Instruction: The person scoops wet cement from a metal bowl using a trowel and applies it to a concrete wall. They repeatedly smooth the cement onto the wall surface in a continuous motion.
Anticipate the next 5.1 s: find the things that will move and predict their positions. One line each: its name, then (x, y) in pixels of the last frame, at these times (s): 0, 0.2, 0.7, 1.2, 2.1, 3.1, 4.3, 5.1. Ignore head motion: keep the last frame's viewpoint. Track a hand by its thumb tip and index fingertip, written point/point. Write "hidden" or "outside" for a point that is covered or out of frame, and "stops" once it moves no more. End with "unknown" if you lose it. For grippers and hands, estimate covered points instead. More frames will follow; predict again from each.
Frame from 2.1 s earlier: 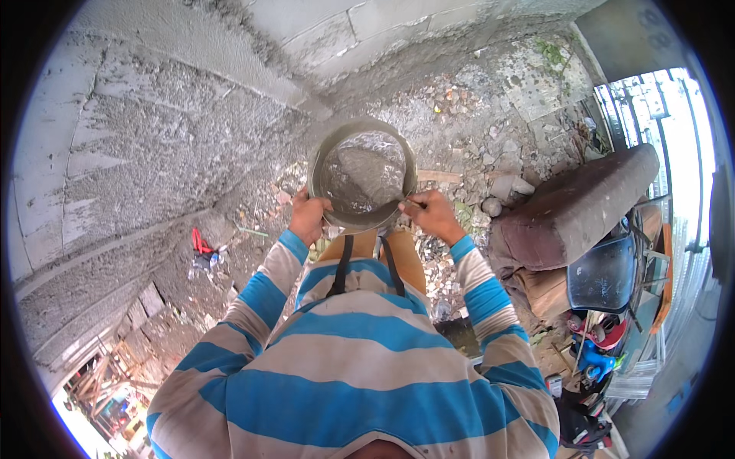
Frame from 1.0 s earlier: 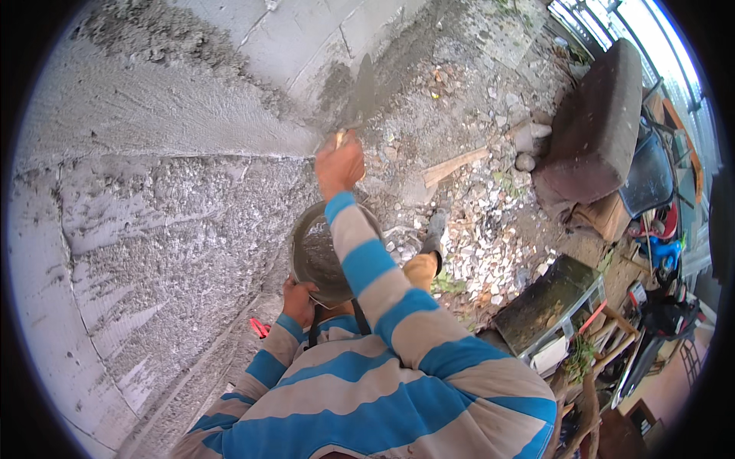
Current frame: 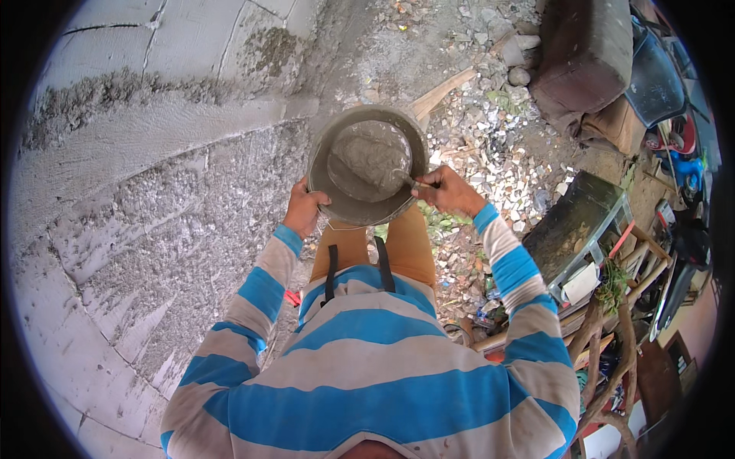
round gray cement bucket: (367, 165) (374, 164) (338, 168) (306, 174) (367, 157) (307, 162) (398, 85) (363, 56)
wooden-handled trowel: (385, 168) (406, 163) (477, 87) (322, 76) (388, 158) (324, 21) (471, 42) (411, 9)
left hand: (327, 199)/(329, 175) (334, 199)/(336, 178) (303, 207)/(304, 186) (280, 209)/(279, 190) (323, 188)/(326, 167) (284, 208)/(283, 186) (359, 115)/(361, 95) (328, 80)/(328, 66)
right hand: (417, 192)/(423, 197) (434, 198)/(434, 193) (447, 111)/(447, 116) (324, 137)/(331, 114) (414, 198)/(413, 193) (314, 88)/(328, 63) (483, 83)/(478, 79) (436, 38)/(439, 28)

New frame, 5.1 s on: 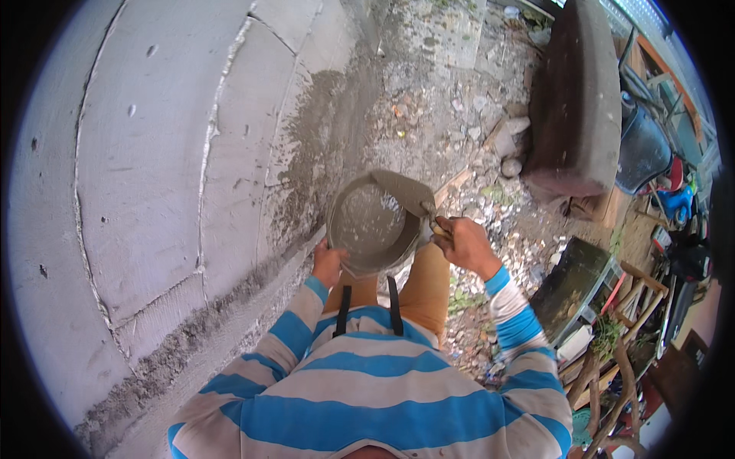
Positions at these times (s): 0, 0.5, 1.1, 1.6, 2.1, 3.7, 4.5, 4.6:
round gray cement bucket: (373, 223) (420, 195) (402, 179) (374, 189) (420, 174) (422, 171) (382, 184) (380, 186)
wooden-handled trowel: (415, 200) (443, 194) (471, 101) (395, 110) (438, 169) (441, 162) (437, 86) (430, 79)
left hand: (346, 251)/(344, 233) (384, 227)/(383, 208) (375, 220)/(370, 202) (353, 227)/(346, 208) (383, 205)/(382, 185) (388, 199)/(386, 181) (357, 220)/(352, 203) (353, 222)/(349, 205)
right hand: (436, 236)/(438, 219) (476, 217)/(475, 217) (469, 141)/(470, 138) (417, 170)/(420, 144) (470, 181)/(471, 184) (471, 172)/(472, 175) (424, 111)/(429, 111) (409, 102)/(414, 103)

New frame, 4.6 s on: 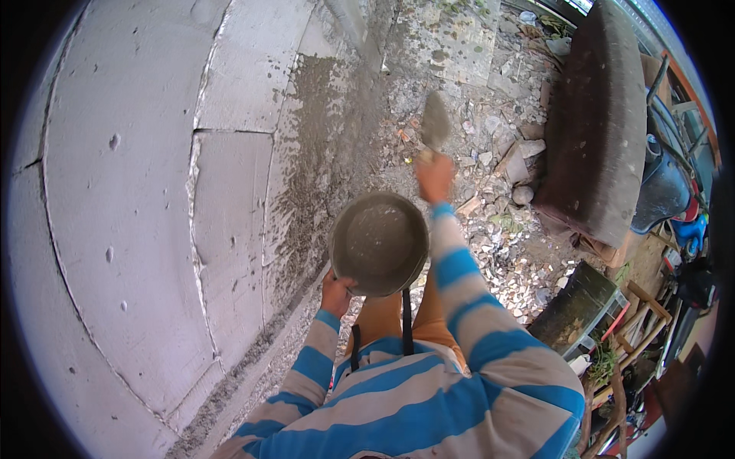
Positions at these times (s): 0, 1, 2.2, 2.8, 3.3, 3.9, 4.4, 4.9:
round gray cement bucket: (379, 243) (418, 240) (364, 266) (415, 266) (399, 246) (349, 252) (414, 249) (411, 248)
wooden-handled trowel: (435, 127) (440, 234) (386, 210) (440, 261) (455, 216) (379, 137) (440, 249) (459, 240)
left hand: (352, 281)/(348, 262) (381, 274)/(379, 253) (343, 305)/(337, 287) (381, 302)/(377, 279) (367, 288)/(361, 267) (332, 287)/(327, 271) (376, 282)/(374, 259) (378, 280)/(373, 259)
right hand: (411, 156)/(417, 155) (470, 255)/(470, 250) (403, 264)/(403, 243) (476, 284)/(471, 278) (463, 262)/(460, 259) (360, 226)/(375, 194) (466, 263)/(467, 254) (484, 279)/(479, 266)

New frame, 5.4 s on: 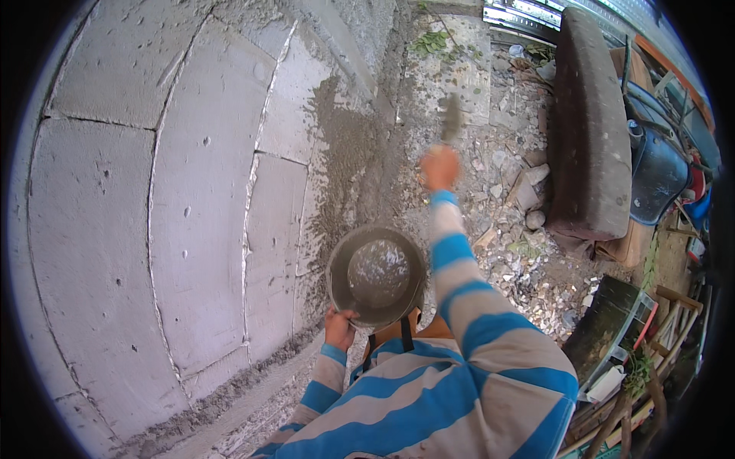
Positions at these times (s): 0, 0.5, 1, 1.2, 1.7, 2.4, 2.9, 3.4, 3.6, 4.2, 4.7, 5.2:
round gray cement bucket: (377, 275) (377, 285) (417, 295) (406, 309) (366, 330) (360, 343) (387, 333) (377, 323) (369, 326) (343, 353) (375, 336) (374, 342)
wooden-handled trowel: (449, 126) (401, 256) (433, 304) (417, 322) (422, 290) (352, 327) (408, 331) (400, 328) (427, 300) (325, 247) (393, 326) (385, 349)
left hand: (353, 313)/(348, 296) (360, 323)/(357, 312) (389, 327)/(386, 308) (378, 340)/(376, 320) (348, 361)/(344, 343) (344, 369)/(341, 356) (358, 354)/(358, 338) (355, 350)/(352, 335) (350, 359)/(346, 343) (336, 377)/(334, 367) (348, 358)/(346, 342) (347, 365)/(346, 350)
right hand: (423, 153)/(429, 154) (430, 287)/(427, 272) (454, 308)/(454, 303) (452, 331)/(448, 323) (423, 319)/(423, 319) (374, 365)/(374, 348) (429, 339)/(431, 335) (424, 354)/(423, 342) (435, 330)/(435, 325) (310, 294)/(322, 274) (413, 332)/(418, 326) (416, 366)/(413, 356)

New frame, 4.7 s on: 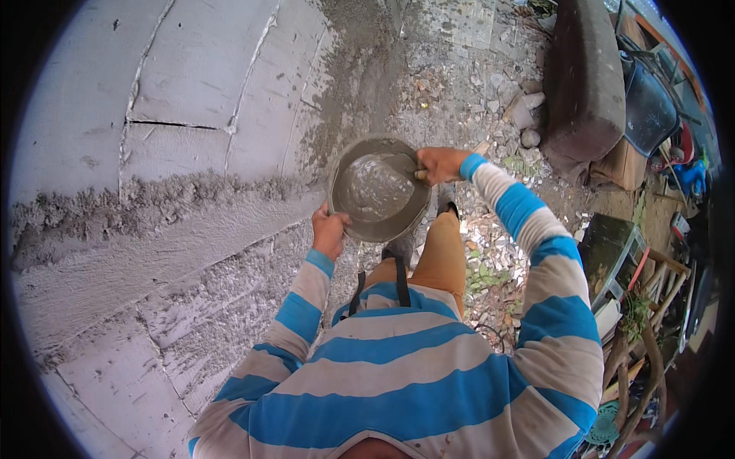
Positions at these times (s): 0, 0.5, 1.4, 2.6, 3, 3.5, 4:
round gray cement bucket: (379, 189) (379, 194) (340, 233) (393, 196) (373, 207) (335, 233) (381, 219)
wooden-handled trowel: (403, 173) (394, 196) (325, 61) (411, 198) (444, 144) (303, 60) (398, 190)
left hand: (344, 219)/(342, 198) (343, 226)/(342, 206) (329, 261)/(323, 247) (357, 227)/(355, 210) (346, 244)/(342, 224) (328, 260)/(326, 242) (345, 244)/(345, 223)
right hand: (426, 181)/(431, 175) (433, 218)/(427, 209) (312, 123)/(327, 96) (450, 217)/(443, 209) (444, 185)/(445, 179) (293, 119)/(303, 92) (427, 213)/(426, 205)

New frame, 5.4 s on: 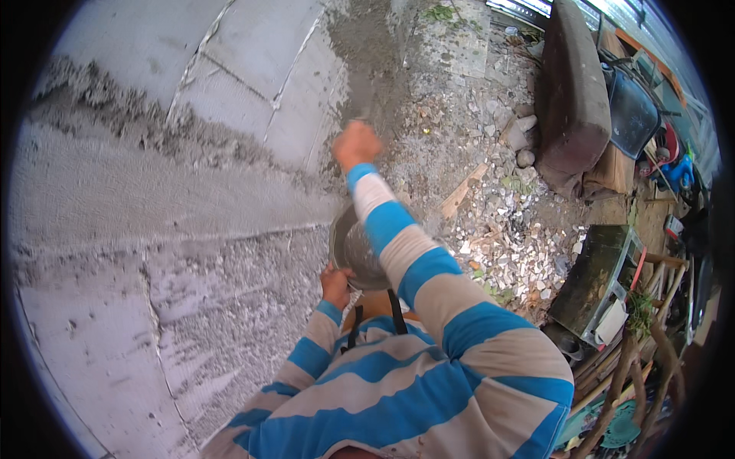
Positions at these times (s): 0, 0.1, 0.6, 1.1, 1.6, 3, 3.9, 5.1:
round gray cement bucket: (355, 250) (366, 246) (396, 240) (417, 240) (395, 233) (418, 246) (393, 247) (405, 253)
wooden-handled trowel: (359, 98) (329, 98) (420, 209) (427, 252) (427, 220) (433, 248) (447, 219) (430, 249)
left hand: (349, 271)/(345, 255) (347, 276)/(343, 261) (363, 261)/(363, 241) (380, 257)/(381, 233) (367, 263)/(364, 241) (386, 264)/(385, 241) (365, 277)/(361, 257) (372, 266)/(375, 243)
right hand: (346, 140)/(355, 133) (320, 147)/(333, 128) (451, 235)/(449, 229) (462, 261)/(456, 256) (451, 258)/(447, 250) (464, 252)/(463, 247) (460, 263)/(458, 251) (453, 259)/(455, 252)

